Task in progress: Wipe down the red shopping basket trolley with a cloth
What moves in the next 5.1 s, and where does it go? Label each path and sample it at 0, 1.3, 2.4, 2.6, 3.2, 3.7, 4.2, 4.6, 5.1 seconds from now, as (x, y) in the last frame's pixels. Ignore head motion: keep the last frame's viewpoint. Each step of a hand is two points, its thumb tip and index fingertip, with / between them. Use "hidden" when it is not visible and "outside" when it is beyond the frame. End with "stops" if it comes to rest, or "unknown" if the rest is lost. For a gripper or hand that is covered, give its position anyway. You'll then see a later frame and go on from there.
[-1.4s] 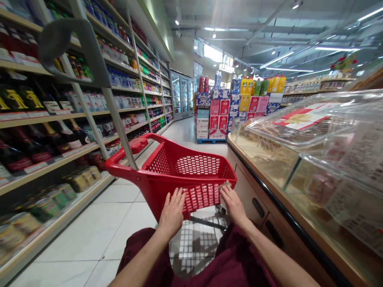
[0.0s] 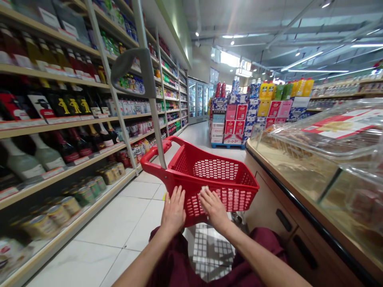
small white cloth: (205, 190) (158, 170) (210, 190) (221, 187) (239, 193) (259, 183) (247, 191) (233, 185) (217, 192)
left hand: (182, 207)/(185, 191) (152, 204)/(152, 186) (197, 205)/(199, 189) (205, 205)/(206, 188) (217, 209)/(220, 192) (221, 209)/(224, 192) (214, 207)/(216, 190) (207, 206)/(209, 190) (195, 205)/(197, 188)
right hand: (205, 203)/(198, 196) (163, 193)/(156, 185) (212, 202)/(205, 194) (223, 199)/(215, 192) (242, 204)/(233, 195) (262, 204)/(252, 191) (249, 204)/(240, 192) (235, 201)/(226, 190) (218, 203)/(210, 195)

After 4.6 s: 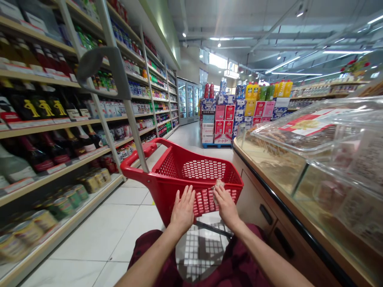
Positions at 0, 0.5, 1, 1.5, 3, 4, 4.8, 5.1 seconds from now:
small white cloth: (218, 184) (202, 192) (185, 183) (172, 181) (204, 179) (229, 182) (229, 178) (236, 179)
left hand: (192, 207)/(194, 191) (180, 207)/(182, 190) (165, 209)/(168, 191) (149, 211)/(151, 192) (176, 191)/(178, 177) (185, 194)/(186, 178) stops
right hand: (220, 200)/(212, 190) (203, 203)/(196, 196) (188, 201)/(180, 193) (176, 199)/(166, 193) (203, 182)/(199, 177) (234, 187)/(227, 179) stops

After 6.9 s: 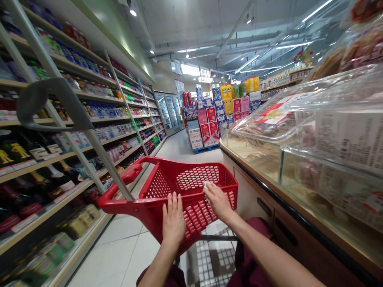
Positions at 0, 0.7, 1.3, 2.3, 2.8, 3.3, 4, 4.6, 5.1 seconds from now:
small white cloth: (206, 186) (234, 183) (210, 186) (216, 184) (209, 185) (208, 184) (210, 190) hidden hidden
left hand: (181, 215)/(179, 196) (178, 215)/(180, 195) (180, 215)/(180, 196) (181, 216)/(181, 196) (181, 216)/(181, 196) (187, 213)/(185, 194) (206, 196)/(207, 186) (195, 199)/(193, 190) (159, 201)/(164, 193)
right hand: (214, 193)/(207, 188) (235, 189)/(228, 182) (215, 193)/(208, 186) (215, 192)/(208, 186) (213, 195)/(204, 187) (208, 193)/(203, 182) (213, 188)/(210, 180) (211, 198)/(209, 190) (213, 199)/(209, 191)

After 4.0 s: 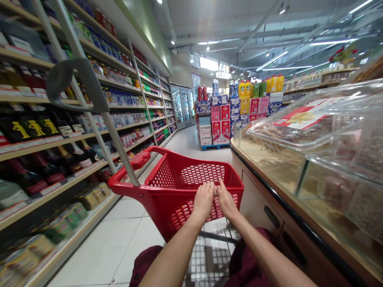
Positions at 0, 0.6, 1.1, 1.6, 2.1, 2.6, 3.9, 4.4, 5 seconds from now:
small white cloth: (215, 189) hidden hidden hidden hidden (160, 181) hidden hidden (186, 187)
left hand: (211, 194)/(213, 184) (199, 195)/(198, 185) (164, 190)/(169, 183) (163, 189)/(170, 182) (163, 190)/(167, 182) (161, 193)/(166, 182) (179, 194)/(184, 185) stops
right hand: (219, 187)/(217, 179) (216, 196)/(214, 188) (218, 198)/(214, 189) (220, 200)/(214, 190) (221, 200)/(215, 189) (222, 200)/(216, 189) stops

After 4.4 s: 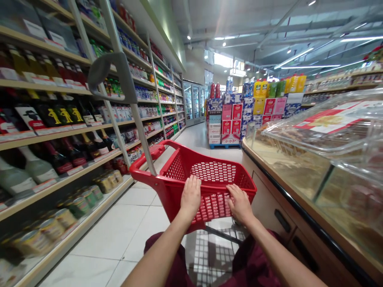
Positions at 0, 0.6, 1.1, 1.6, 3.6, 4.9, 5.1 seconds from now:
small white cloth: hidden (198, 181) (201, 182) (204, 183) hidden (251, 186) (244, 187)
left hand: (192, 187)/(197, 179) (190, 188)/(195, 179) (193, 188)/(199, 180) (201, 187)/(203, 180) (196, 198)/(193, 180) stops

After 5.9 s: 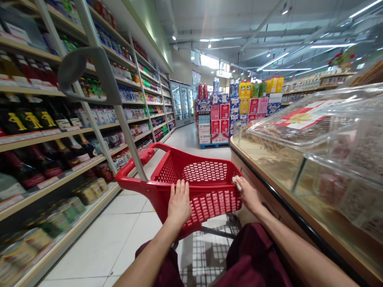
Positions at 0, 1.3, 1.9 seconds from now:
small white cloth: (237, 183) (222, 183) (233, 184)
right hand: (241, 188)/(233, 180) (235, 194)/(225, 183) (239, 193)/(230, 181)

